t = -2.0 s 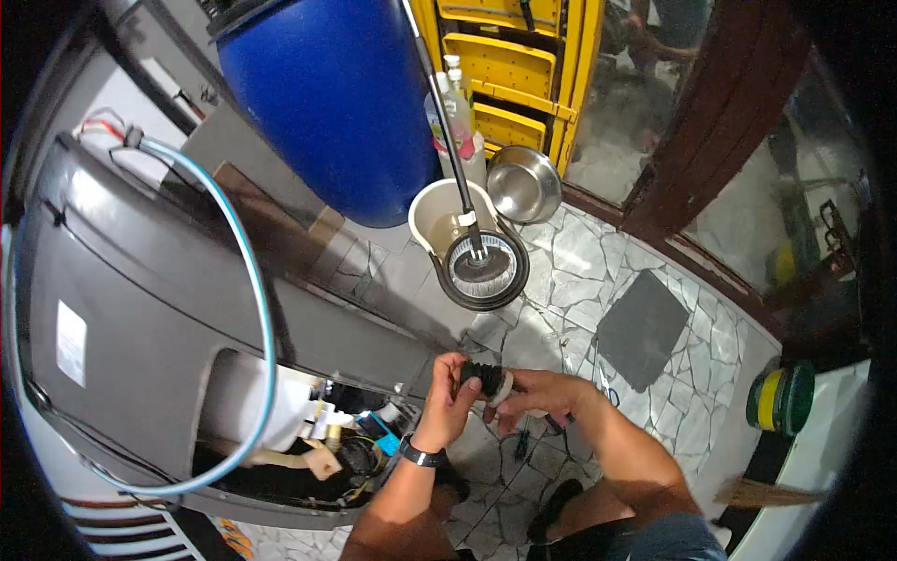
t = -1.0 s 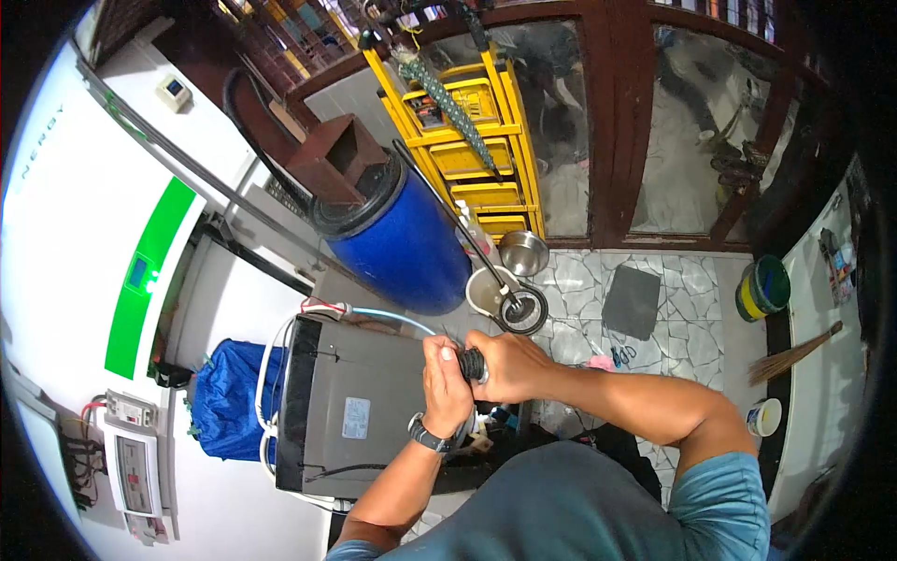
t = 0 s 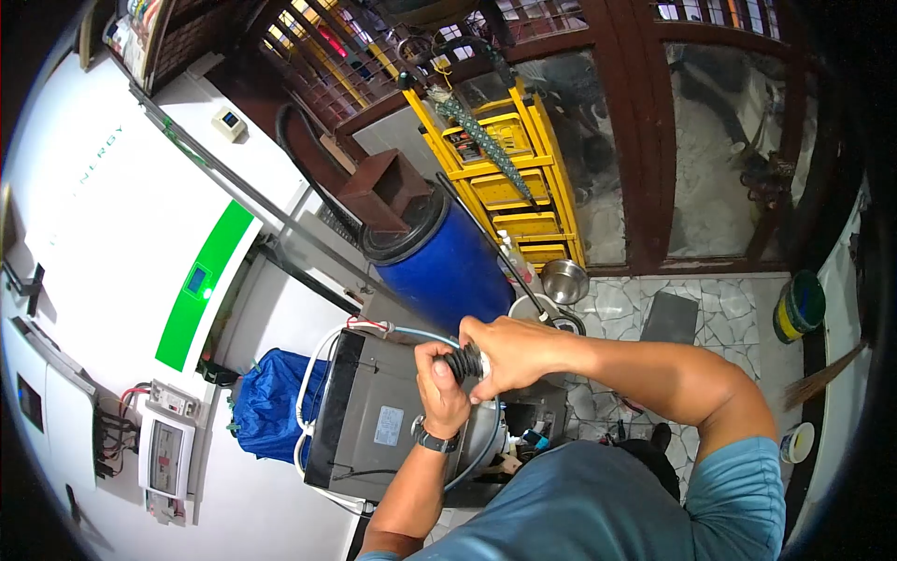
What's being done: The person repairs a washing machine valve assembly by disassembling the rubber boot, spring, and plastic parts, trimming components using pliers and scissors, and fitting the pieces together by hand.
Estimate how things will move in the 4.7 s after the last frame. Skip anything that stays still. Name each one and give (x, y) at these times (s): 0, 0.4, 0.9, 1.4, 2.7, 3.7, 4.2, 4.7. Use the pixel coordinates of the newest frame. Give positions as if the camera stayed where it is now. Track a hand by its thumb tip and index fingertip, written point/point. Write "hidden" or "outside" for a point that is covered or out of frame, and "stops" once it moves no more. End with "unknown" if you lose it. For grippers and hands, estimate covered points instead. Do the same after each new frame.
black ribbed rubber boot: (464, 365) (490, 348) (492, 359) (507, 362) (509, 377) (512, 386) (516, 394) (531, 368)
white plastic valve stem with cap: (484, 365) (493, 361) (504, 357) hidden hidden (526, 394) hidden hidden
left hand: (437, 362)/(449, 350) (466, 337)/(481, 346) (467, 342)/(485, 351) (507, 345)/(492, 345) (514, 368)/(497, 364) (509, 371)/(500, 379) (509, 375)/(507, 387) (520, 367)/(515, 357)
right hand: (480, 391)/(478, 338) (509, 359)/(514, 326) (503, 372)/(507, 338) (519, 388)/(523, 357) (522, 394)/(530, 358) (521, 407)/(525, 378) (524, 405)/(523, 377) (537, 384)/(540, 356)

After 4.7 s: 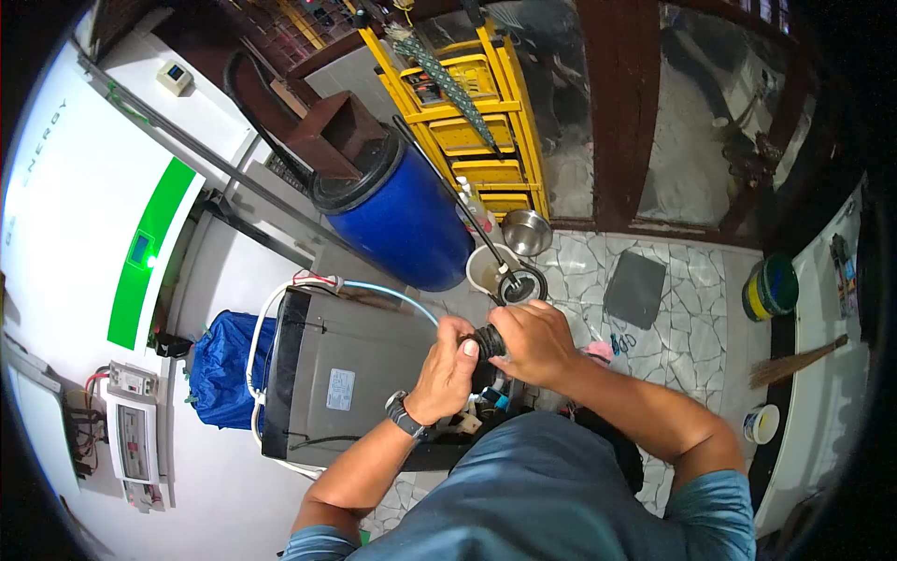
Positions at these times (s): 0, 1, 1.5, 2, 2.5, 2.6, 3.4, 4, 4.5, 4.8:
black ribbed rubber boot: (484, 342) (475, 329) (456, 309) (467, 340) (466, 341) (472, 352) (492, 356) (505, 365) (502, 383) (499, 365)
white plastic valve stem with cap: hidden hidden (479, 312) (485, 342) (489, 340) (493, 352) (509, 357) (522, 361) (519, 357) (518, 355)
left hand: (471, 343)/(466, 328) (470, 322)/(457, 309) (440, 311)/(438, 291) (465, 339)/(457, 322) (451, 337)/(459, 327) (453, 344)/(467, 343) (487, 338)/(477, 334) (483, 342)/(489, 348) (490, 361)/(489, 361) (493, 348)/(485, 347)
right hand: (491, 360)/(494, 330) (484, 349)/(488, 318) (471, 340)/(477, 289) (483, 359)/(483, 320) (479, 363)/(485, 320) (484, 370)/(486, 329) (493, 368)/(496, 346) (517, 394)/(497, 349) (497, 406)/(498, 381) (488, 382)/(499, 361)

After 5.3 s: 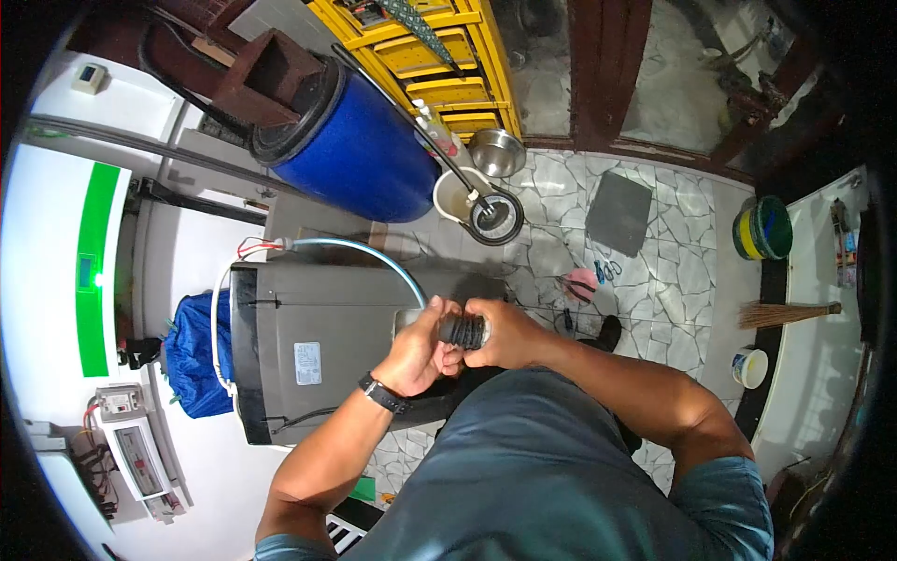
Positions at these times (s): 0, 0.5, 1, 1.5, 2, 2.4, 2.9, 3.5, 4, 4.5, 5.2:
black ribbed rubber boot: (461, 331) (472, 332) (469, 329) (474, 317) (479, 305) (446, 294) (442, 282) (511, 287) (529, 283) (521, 287) (520, 277)
white plastic valve stem with cap: (484, 332) hidden hidden hidden (500, 305) (469, 293) (475, 283) (529, 282) (538, 280) (530, 281) (532, 274)
left hand: (441, 299)/(459, 320) (451, 299)/(456, 311) (458, 299)/(462, 307) (464, 279)/(456, 288) (469, 294)/(475, 289) (430, 283)/(441, 268) (453, 282)/(453, 264) (519, 285)/(516, 277) (522, 275)/(525, 276) (504, 281)/(515, 282) (505, 273)/(506, 275)
right hand: (468, 359)/(470, 325) (470, 350)/(469, 313) (470, 346)/(476, 316) (463, 314)/(475, 294) (473, 333)/(485, 279) (462, 328)/(463, 276) (468, 303)/(473, 260) (530, 290)/(530, 277) (536, 292)/(533, 270) (530, 292)/(525, 278) (528, 281)/(530, 268)

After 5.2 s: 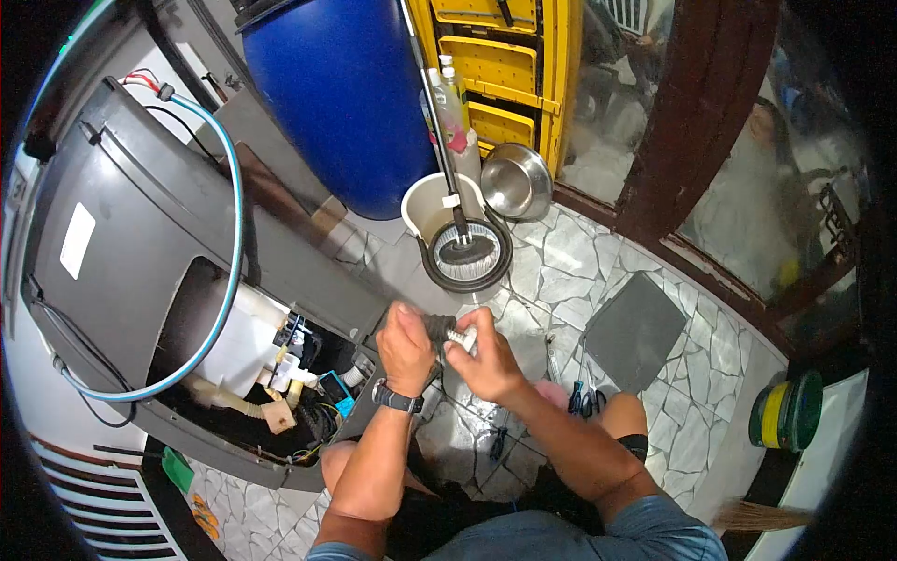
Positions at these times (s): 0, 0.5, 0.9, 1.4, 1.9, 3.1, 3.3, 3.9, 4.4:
black ribbed rubber boot: (437, 331) (409, 334) (430, 349) (426, 324) (423, 330) (446, 354) (440, 342) (436, 345) (421, 340)
white plastic valve stem with cap: (462, 338) (436, 357) (491, 354) (489, 417) (521, 402) (465, 349) (453, 343) (458, 327) (450, 336)
left hand: (408, 305)/(413, 314) (378, 308)/(398, 316) (411, 316)/(426, 333) (407, 317)/(415, 313) (404, 322)/(414, 315) (431, 323)/(444, 343) (437, 326)/(437, 339) (417, 318)/(435, 335) (440, 324)/(434, 334)
right hand: (447, 348)/(465, 325) (432, 349)/(435, 343) (491, 359)/(491, 354) (486, 437)/(490, 419) (523, 425)/(522, 404) (465, 357)/(465, 340) (453, 353)/(455, 334) (453, 345)/(458, 327) (445, 346)/(454, 333)

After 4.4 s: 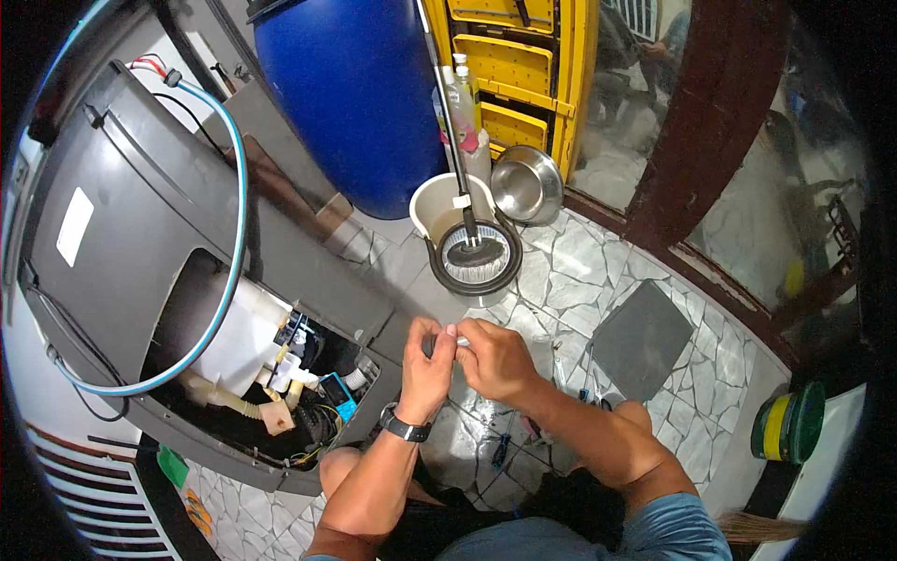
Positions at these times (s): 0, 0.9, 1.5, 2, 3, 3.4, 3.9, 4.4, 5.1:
black ribbed rubber boot: (432, 344) (429, 340) (436, 345) (440, 346) (448, 344) (448, 345) (472, 342) (475, 339) (356, 312)
white plastic valve stem with cap: (462, 341) hidden hidden (453, 348) hidden hidden hidden hidden (545, 433)
small yellowish valve plug: hidden hidden hidden hidden (526, 363) (537, 369) (547, 374) (539, 376) (548, 368)
left hand: (452, 328)/(445, 338) (448, 327)/(427, 323) (423, 323)/(427, 326) (422, 315)/(442, 334) (437, 309)/(471, 330) (433, 311)/(462, 335) (448, 317)/(479, 345) (449, 319)/(484, 343) (330, 297)/(342, 302)
right hand: (457, 351)/(467, 337) (453, 347)/(459, 342) (448, 352)/(457, 345) (458, 357)/(480, 348) (527, 372)/(529, 378) (530, 384)/(535, 387) (546, 380)/(552, 373) (544, 378)/(548, 372) (460, 425)/(469, 408)

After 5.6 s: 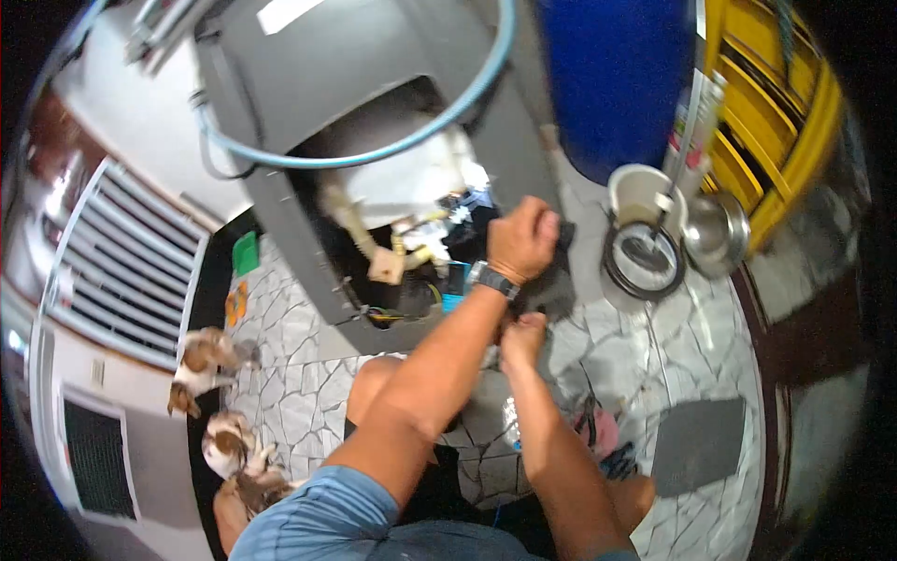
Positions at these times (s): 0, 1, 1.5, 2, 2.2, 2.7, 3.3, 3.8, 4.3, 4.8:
black ribbed rubber boot: (545, 233) (544, 262) (559, 257) (568, 267) (560, 264) (570, 270) (578, 277) (582, 278) (559, 324) (556, 344)
white plastic valve stem with cap: (581, 452) (581, 452) hidden hidden hidden hidden (567, 446) (587, 400) (593, 365) (592, 359)
left hand: (553, 212)/(543, 211) (542, 224)/(559, 255) (557, 223)/(571, 250) (566, 238)/(583, 266) (561, 232)/(578, 260) (568, 235)/(579, 258) (580, 244)/(588, 263) (581, 245)/(587, 266) (550, 294)/(561, 325) (560, 304)/(567, 337)
right hand: (502, 310)/(521, 318) (505, 304)/(524, 289) (560, 349)/(564, 356) (566, 449)/(584, 442) (570, 446)/(583, 440) (575, 440)/(581, 439) (561, 451)/(575, 448) (583, 397)/(579, 401) (613, 348)/(580, 356) (575, 369)/(586, 354)

